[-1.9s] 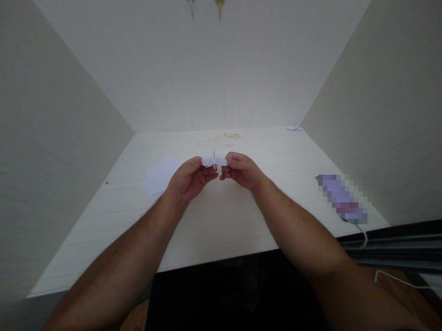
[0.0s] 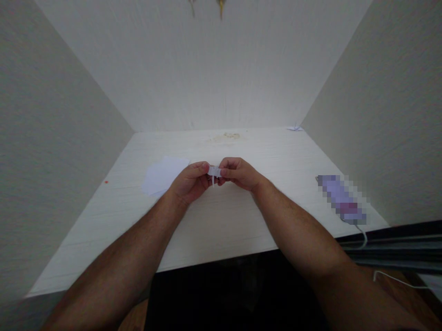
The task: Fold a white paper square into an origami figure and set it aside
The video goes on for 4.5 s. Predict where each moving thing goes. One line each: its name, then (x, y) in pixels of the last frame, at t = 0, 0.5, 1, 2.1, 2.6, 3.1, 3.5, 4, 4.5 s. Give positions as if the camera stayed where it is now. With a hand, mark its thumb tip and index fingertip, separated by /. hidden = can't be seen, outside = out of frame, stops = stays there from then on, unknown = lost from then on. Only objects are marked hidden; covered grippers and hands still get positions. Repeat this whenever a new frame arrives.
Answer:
white origami crane: (214, 171) (215, 173) (215, 167) (213, 158) (214, 157) (216, 157) (217, 157) (233, 146) (296, 138)
left hand: (211, 165)/(211, 173) (209, 164)/(212, 172) (204, 159)/(209, 165) (200, 157)/(199, 159) (206, 159)/(205, 162) (213, 161)/(211, 164) (212, 158)/(214, 164) (214, 162)/(215, 166) (216, 164)/(216, 167)
right hand: (220, 173)/(221, 173) (222, 174)/(223, 175) (226, 167)/(226, 172) (229, 155)/(229, 161) (218, 162)/(225, 161) (225, 156)/(227, 158) (227, 155)/(229, 157) (242, 141)/(243, 142) (302, 138)/(302, 138)

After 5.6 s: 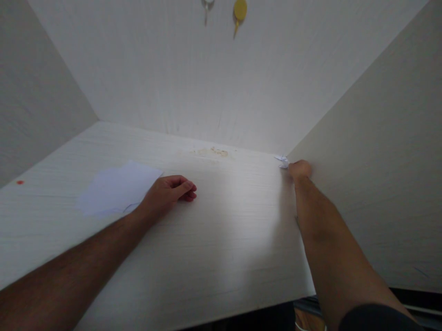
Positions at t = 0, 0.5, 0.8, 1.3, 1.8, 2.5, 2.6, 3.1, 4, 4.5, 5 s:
left hand: (195, 184)/(193, 188) (196, 183)/(195, 190) (195, 183)/(194, 189) (195, 183)/(195, 189) (195, 183)/(194, 189) (195, 183)/(194, 189) (196, 183)/(195, 189) (197, 184)/(195, 189) (156, 171)/(155, 172) (144, 185)/(121, 165) (143, 187)/(123, 168)
right hand: (293, 166)/(293, 167) (291, 168)/(293, 169) (292, 167)/(292, 168) (291, 168)/(291, 169) (290, 167)/(291, 169) (290, 167)/(292, 168) (289, 167)/(292, 168) (273, 171)/(271, 173) (217, 180)/(217, 184) stops

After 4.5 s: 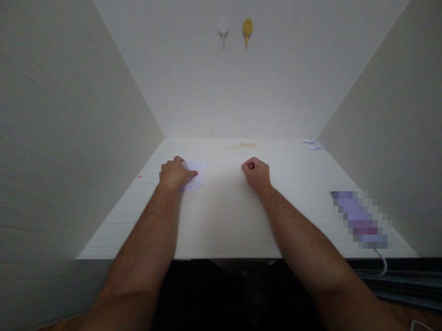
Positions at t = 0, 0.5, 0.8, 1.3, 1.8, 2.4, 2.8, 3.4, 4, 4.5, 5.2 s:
white paper square: (194, 173) (194, 172) (193, 171) (193, 164) (221, 167) (221, 167) (225, 169) (225, 176) (225, 177) (229, 171) (220, 163)
left hand: (197, 173)/(182, 162) (197, 175)/(184, 163) (193, 174)/(182, 159) (188, 163)/(181, 160) (214, 166)/(206, 163) (215, 167)/(208, 164) (218, 168)/(210, 166) (216, 164)/(210, 163) (214, 162)/(212, 163) (217, 164)/(215, 166) (216, 164)/(211, 162)
right hand: (245, 166)/(245, 168) (244, 165)/(244, 168) (244, 165)/(244, 169) (243, 166)/(243, 169) (234, 166)/(235, 166) (232, 168)/(235, 167) (236, 169)/(238, 170) (232, 173)/(241, 177) (232, 174)/(238, 177) (235, 170)/(239, 172) (235, 170)/(237, 162)

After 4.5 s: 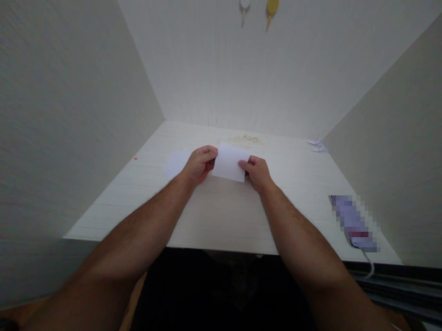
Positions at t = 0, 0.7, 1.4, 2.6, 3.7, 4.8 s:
white paper square: (231, 163) (223, 153) (226, 176) (231, 181) stops
left hand: (220, 154)/(217, 156) (218, 155)/(214, 152) (229, 163)/(227, 165) (231, 168)/(228, 167) stops
right hand: (238, 163)/(241, 165) (238, 163)/(240, 155) (234, 164)/(237, 167) stops

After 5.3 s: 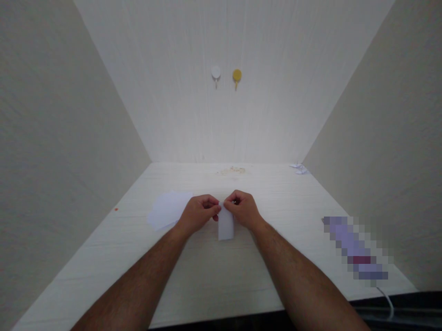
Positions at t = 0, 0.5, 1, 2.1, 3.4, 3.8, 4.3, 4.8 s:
white paper square: (226, 222) (225, 222) (222, 221) (223, 214) (223, 212) (222, 211) (220, 207) (219, 203)
left hand: (221, 207)/(220, 207) (221, 207)/(220, 207) (220, 204)/(217, 206) (218, 201)/(215, 203) (218, 199)/(215, 201) (216, 199)/(214, 201) (214, 196)/(212, 197) (212, 194)/(209, 196)

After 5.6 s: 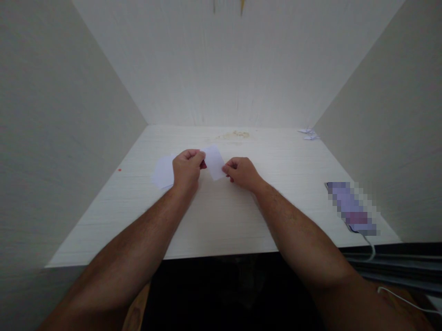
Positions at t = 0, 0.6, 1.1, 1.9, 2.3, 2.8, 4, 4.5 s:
white paper square: (214, 164) (222, 168) (222, 178) (222, 178) (214, 175) (213, 172) (224, 174) (224, 174)
left hand: (205, 153)/(202, 155) (214, 157)/(209, 158) (223, 167)/(220, 163) (223, 164)/(221, 166) (216, 160)/(212, 161) (218, 162)/(214, 164) (221, 168)/(221, 167) (221, 168)/(221, 168)
right hand: (223, 168)/(224, 172) (225, 161)/(228, 168) (221, 169)/(227, 176) (221, 170)/(227, 176) (222, 173)/(217, 170) (220, 177)/(222, 176) (226, 167)/(229, 169) (226, 167)/(229, 170)

